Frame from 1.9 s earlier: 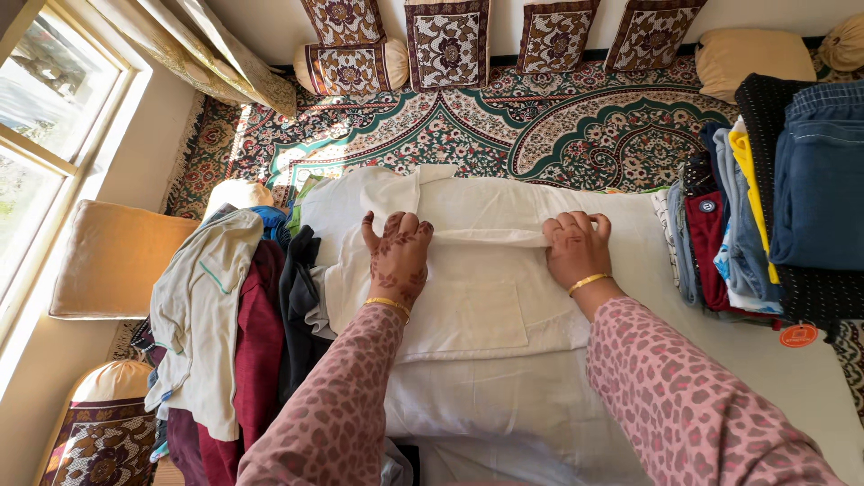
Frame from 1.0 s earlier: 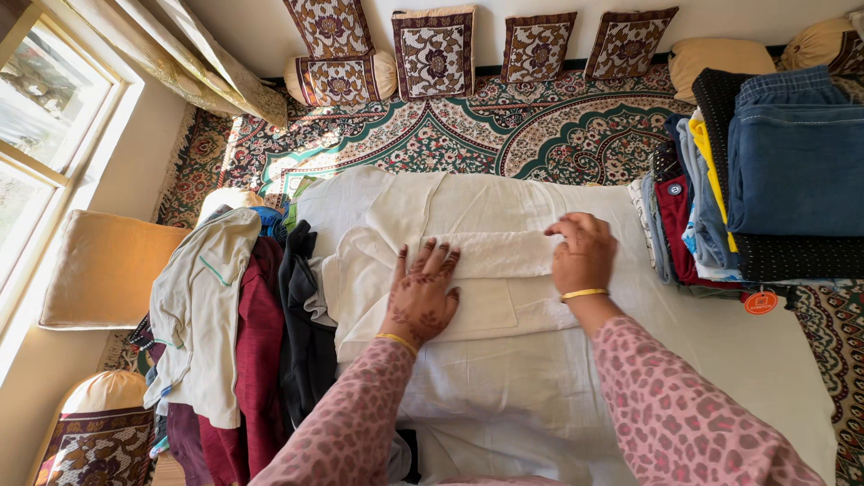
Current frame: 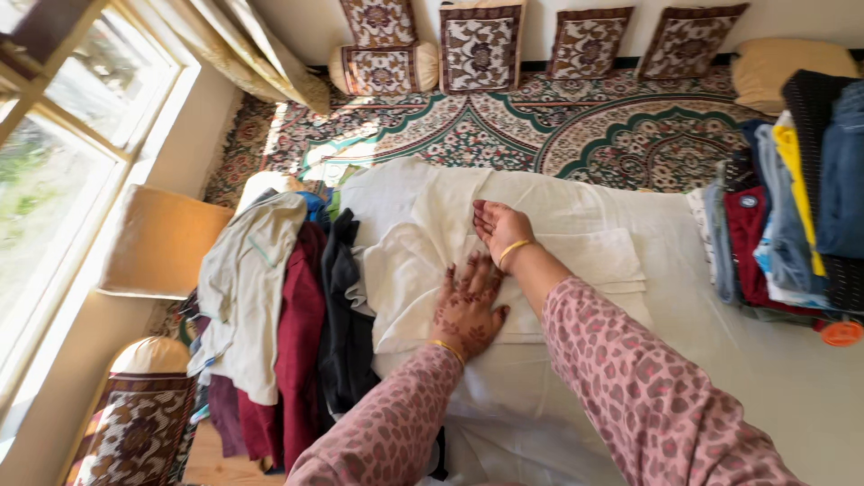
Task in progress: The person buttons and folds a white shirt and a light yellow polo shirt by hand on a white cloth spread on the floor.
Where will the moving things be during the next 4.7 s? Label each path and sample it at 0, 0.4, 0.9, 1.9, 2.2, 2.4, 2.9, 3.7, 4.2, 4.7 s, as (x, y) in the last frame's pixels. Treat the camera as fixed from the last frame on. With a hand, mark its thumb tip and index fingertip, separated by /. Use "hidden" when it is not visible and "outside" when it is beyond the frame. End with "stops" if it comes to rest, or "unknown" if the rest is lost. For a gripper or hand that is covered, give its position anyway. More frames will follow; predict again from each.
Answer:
left hand: (506, 308)/(501, 267) (495, 318)/(492, 282) (369, 219)/(382, 218) (393, 253)/(401, 250) (402, 229)/(396, 253) (407, 246)/(397, 254) (397, 257)/(396, 236) (465, 297)/(437, 251) (464, 299)/(437, 252) (464, 367)/(474, 363)
right hand: (486, 203)/(475, 199) (469, 188)/(457, 185) (432, 313)/(443, 314) (574, 258)/(584, 254) (572, 274)/(585, 274) (584, 282)/(586, 250) (571, 288)/(579, 258) (507, 239)/(503, 231) (538, 176)/(558, 139) (442, 257)/(433, 226)

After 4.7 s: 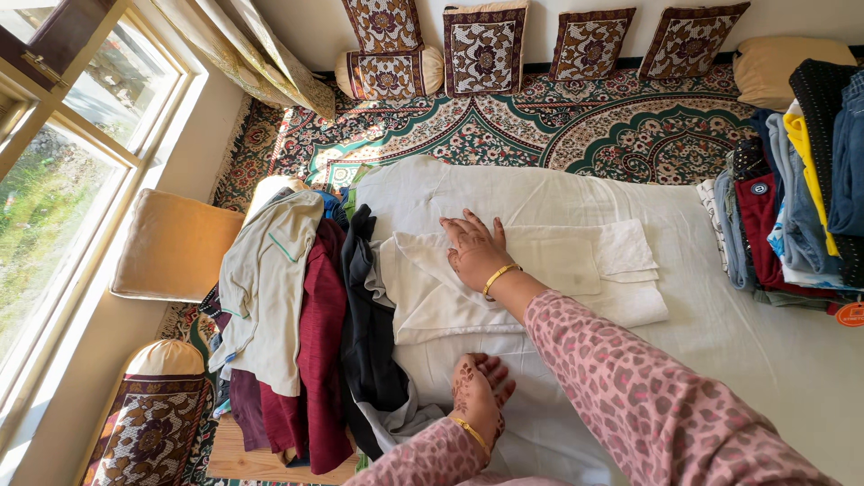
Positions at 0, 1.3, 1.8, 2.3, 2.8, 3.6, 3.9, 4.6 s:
white shirt: (520, 279) (546, 285) (548, 288) (554, 291) (547, 294) (548, 291) (554, 289) (545, 292)
left hand: (475, 353)/(484, 350) (540, 305)/(531, 268) (539, 314)/(529, 266) (539, 306)/(531, 261) (525, 332)/(526, 279) (535, 293)/(520, 250) (535, 303)/(537, 262) (498, 348)/(492, 338)
right hand: (451, 250)/(442, 220) (612, 247)/(599, 251) (600, 318)/(607, 318) (608, 310)/(616, 303) (612, 258)/(615, 259) (594, 244)/(603, 223) (492, 295)/(492, 260) (605, 329)/(611, 332)

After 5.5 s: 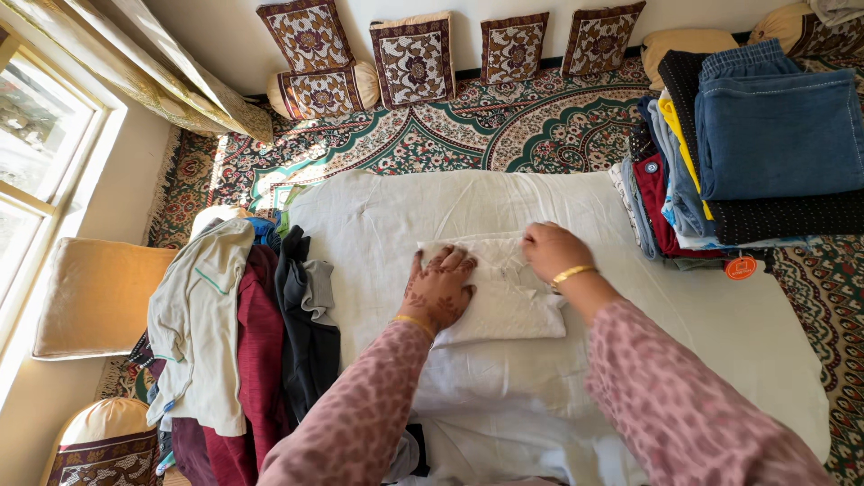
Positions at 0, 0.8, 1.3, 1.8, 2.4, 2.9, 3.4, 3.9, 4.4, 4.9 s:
white shirt: (493, 288) (490, 290) (501, 288) (517, 315) (715, 355) (744, 341) (709, 330) (715, 330) (708, 332) (700, 334)
left hand: (470, 293)/(472, 266) (467, 294)/(463, 251) (482, 265)/(466, 231) (500, 272)/(503, 276) (666, 369)/(660, 362) (723, 302)/(724, 278) (647, 278)/(616, 270) (658, 306)/(647, 267) (681, 364)/(670, 293) (683, 367)/(667, 288)
right hand: (526, 246)/(528, 249) (457, 289)/(466, 251) (524, 329)/(527, 345) (541, 312)/(537, 310) (736, 351)/(732, 326) (736, 375)/(753, 374) (716, 358)/(716, 350) (668, 317)/(660, 287) (728, 298)/(746, 282) (705, 299)/(714, 282)

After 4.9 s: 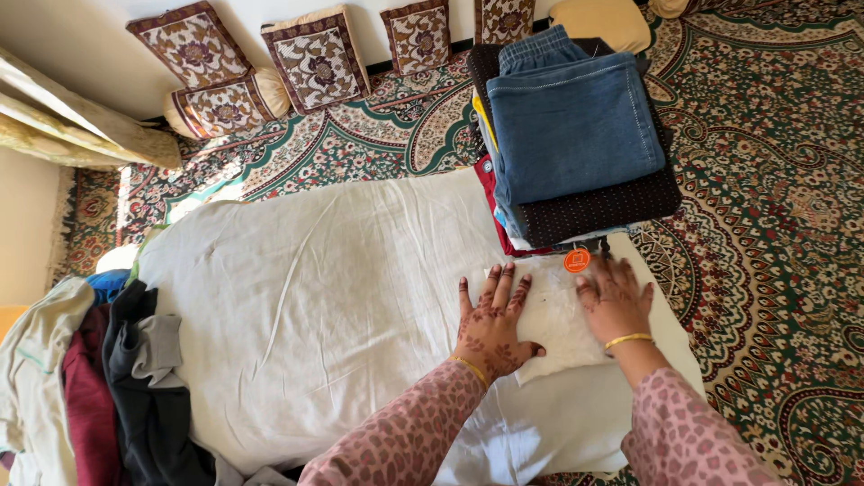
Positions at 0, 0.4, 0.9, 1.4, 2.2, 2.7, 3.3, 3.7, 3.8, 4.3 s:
light yellow polo shirt: (38, 378) (38, 378) (38, 378) (26, 406) (280, 324) (330, 316) (342, 319) (361, 313) (362, 313) (356, 314)
left hand: (545, 357)/(528, 278) (495, 353)/(473, 284) (269, 322)/(228, 287) (114, 325)/(102, 330) (89, 359)/(61, 269) (269, 306)/(227, 273) (278, 366)/(283, 357) (329, 279)/(334, 280) (338, 276)/(343, 279) (351, 283)/(349, 284)
right hand: (580, 278)/(591, 258) (527, 319)/(545, 279) (347, 321)/(332, 288) (338, 348)/(313, 301) (421, 198)/(410, 202) (404, 235)/(428, 185) (423, 337)/(424, 329) (362, 274)/(369, 270) (359, 271)/(369, 273) (361, 284)/(365, 285)

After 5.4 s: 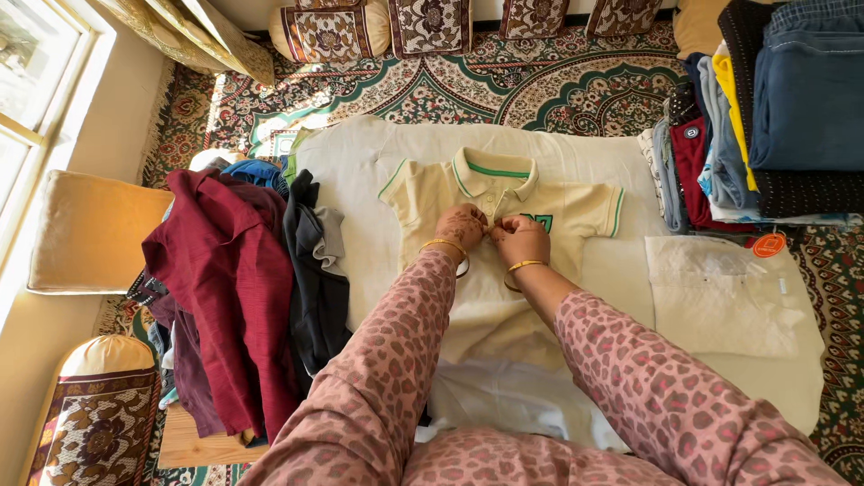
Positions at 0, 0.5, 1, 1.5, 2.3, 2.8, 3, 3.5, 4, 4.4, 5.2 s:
left hand: (481, 232)/(480, 232) (488, 228)/(481, 222) (492, 229)/(474, 218) (505, 234)/(490, 220) (490, 238)/(482, 228) (486, 231)/(486, 217) (481, 227)/(487, 214) (499, 224)/(489, 224) (484, 220)/(478, 224) (489, 225)/(488, 219) (493, 221)/(485, 216)
right hand: (497, 232)/(492, 235) (488, 235)/(493, 230) (493, 241)/(497, 236) (492, 243)/(496, 239) (498, 241)/(500, 244) (499, 225)/(506, 229) (496, 219)/(502, 223) (502, 224)/(505, 223) (499, 227)/(500, 224) (495, 229)/(499, 227) (494, 231)/(496, 233)

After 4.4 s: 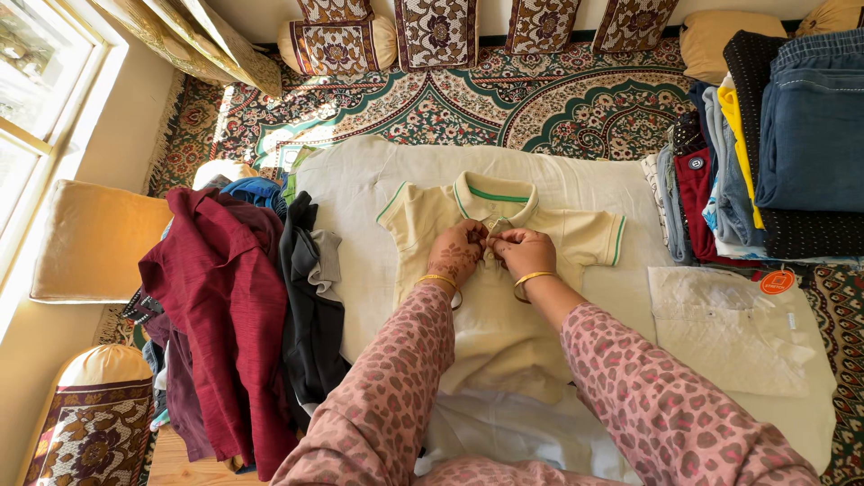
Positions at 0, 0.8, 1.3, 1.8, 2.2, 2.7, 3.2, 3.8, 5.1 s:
left hand: (485, 243)/(483, 237) (490, 239)/(482, 233) (483, 245)/(475, 236) (478, 248)/(475, 242) (482, 246)/(480, 242) (482, 251)/(488, 248) (484, 251)/(485, 238) (487, 218)/(490, 213) (492, 220)/(484, 213)
right hand: (491, 248)/(495, 245) (490, 250)/(491, 251) (500, 251)/(496, 254) (497, 247)/(500, 253) (496, 248)/(500, 252) (495, 251)/(501, 252) (500, 239)/(502, 212) (507, 230)/(502, 221) (497, 233)/(501, 225)

